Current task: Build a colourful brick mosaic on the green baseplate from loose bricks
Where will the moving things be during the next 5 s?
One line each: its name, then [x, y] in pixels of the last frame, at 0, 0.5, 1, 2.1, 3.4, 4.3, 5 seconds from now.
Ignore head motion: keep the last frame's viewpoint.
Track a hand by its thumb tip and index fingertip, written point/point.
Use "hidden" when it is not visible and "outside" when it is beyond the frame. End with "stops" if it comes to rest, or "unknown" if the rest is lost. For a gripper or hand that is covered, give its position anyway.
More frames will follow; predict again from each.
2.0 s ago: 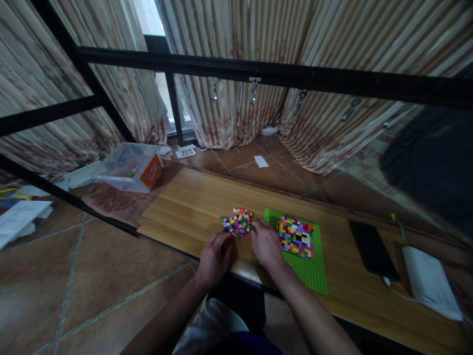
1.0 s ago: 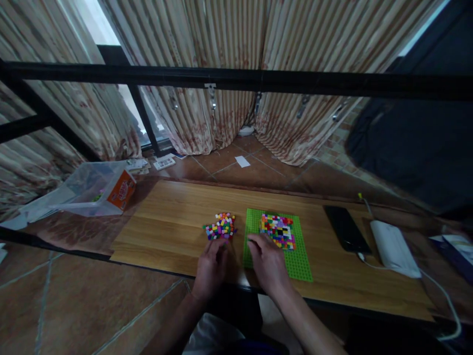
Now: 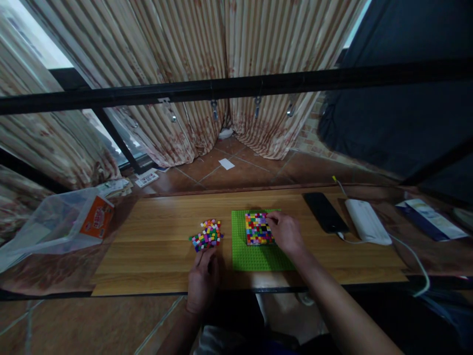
small pale brick: hidden hidden hidden [236, 236] [270, 220] stops
right hand: [269, 218]/[265, 220] [271, 219]/[267, 218] [270, 218]/[269, 218] [239, 237]/[236, 237] [276, 222]/[270, 220] [275, 218]/[272, 216] [271, 216]/[272, 217]

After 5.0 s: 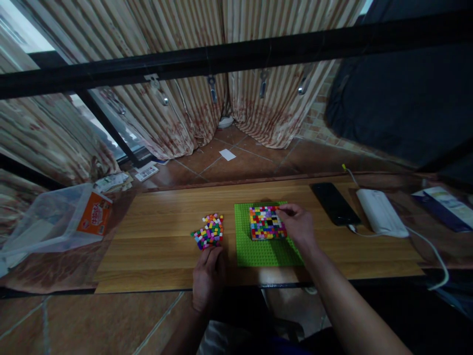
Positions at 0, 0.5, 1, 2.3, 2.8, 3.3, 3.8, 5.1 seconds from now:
small orange brick: hidden hidden [220, 216] [225, 258] [280, 224] [279, 212] [279, 212] hidden
left hand: [220, 256]/[224, 250] [220, 257]/[225, 251] [222, 258]/[226, 254] [223, 263]/[226, 259] [225, 263]/[228, 258] [226, 263]/[228, 256] [226, 262]/[228, 255] [223, 262]/[229, 261]
right hand: [277, 210]/[277, 210] [258, 216]/[254, 215] [222, 221]/[218, 223] [230, 260]/[223, 261] [283, 228]/[277, 224] [282, 213]/[277, 212] [280, 212]/[277, 211] [228, 265]/[220, 259]

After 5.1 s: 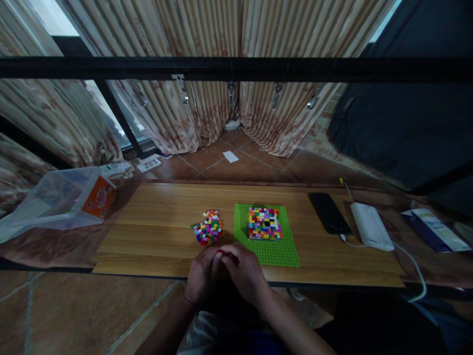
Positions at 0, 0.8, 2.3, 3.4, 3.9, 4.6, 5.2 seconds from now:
small red brick: [220, 253] [250, 236] [279, 215] hidden hidden hidden hidden
small lilac brick: hidden hidden hidden hidden hidden [214, 240] [239, 232]
left hand: [221, 255]/[225, 255] [222, 259]/[223, 264] stops
right hand: [225, 257]/[218, 252] [252, 240]/[248, 238] [280, 211]/[277, 217] [268, 218]/[265, 219] [218, 238]/[213, 238] [215, 242]/[212, 241] [244, 232]/[238, 232]

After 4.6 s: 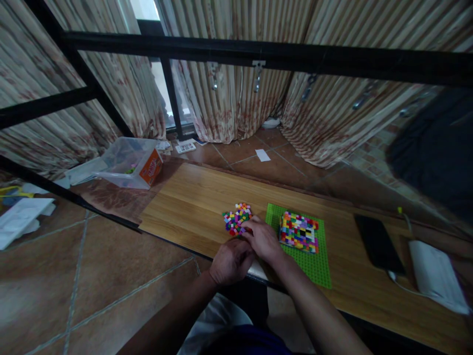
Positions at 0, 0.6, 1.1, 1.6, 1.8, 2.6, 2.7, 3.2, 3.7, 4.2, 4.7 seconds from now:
small lilac brick: [243, 231] [274, 231] [298, 222] [297, 221] [297, 221] [298, 220] [299, 220] hidden hidden hidden hidden
right hand: [244, 233]/[240, 231] [280, 233]/[272, 230] [303, 223]/[298, 223] [301, 223]/[297, 223] [301, 223]/[297, 224] [301, 221]/[299, 221] [299, 221]/[298, 221] [286, 222]/[282, 221] [254, 217]/[251, 218] [248, 207]/[245, 206] [241, 218]/[237, 218]

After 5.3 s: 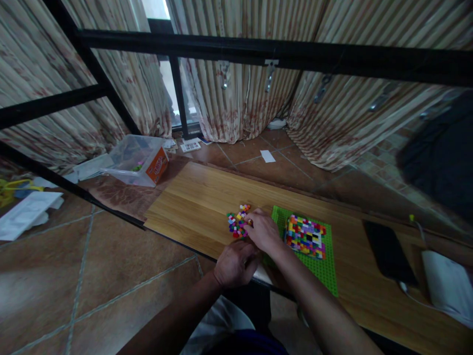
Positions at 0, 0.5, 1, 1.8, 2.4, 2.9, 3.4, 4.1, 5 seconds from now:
small light purple brick: hidden hidden hidden [251, 245] [257, 247] [325, 234] [316, 231] [319, 230] hidden
small purple brick: hidden hidden [249, 237] [248, 245] [253, 249] [254, 247] stops
left hand: [257, 261]/[257, 262] [256, 260]/[258, 261] [249, 241]/[250, 242] [251, 246]/[251, 248] [252, 249]/[252, 253] [254, 249]/[253, 253] [255, 249]/[253, 253] [255, 249]/[254, 253] [255, 250]/[257, 252]
right hand: [245, 224]/[244, 223] [244, 225]/[242, 226] [255, 240]/[251, 239] [252, 245]/[249, 247] [258, 248]/[254, 250] [327, 236]/[322, 233] [321, 232]/[315, 230] [323, 231]/[317, 231] [312, 233]/[308, 233]

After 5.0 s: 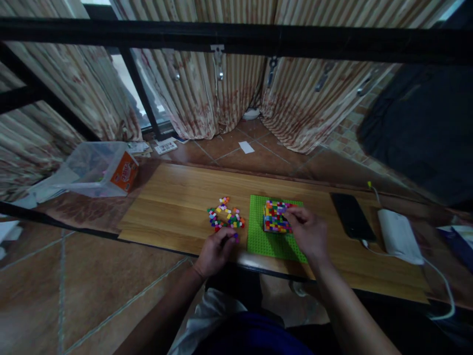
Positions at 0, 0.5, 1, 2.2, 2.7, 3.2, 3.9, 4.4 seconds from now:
small purple brick: [236, 237] [236, 237] [262, 226] [293, 211] [294, 211] hidden hidden hidden
small magenta brick: hidden [233, 241] [236, 239] [238, 240] [237, 239] [236, 237] [294, 226] [295, 214]
right hand: [284, 214]/[282, 214] [239, 239]/[232, 238] [266, 230]/[261, 226] [291, 212]/[294, 211] [293, 211]/[295, 210] [241, 241]/[235, 237] [297, 228]/[293, 227] [298, 215]/[294, 214]

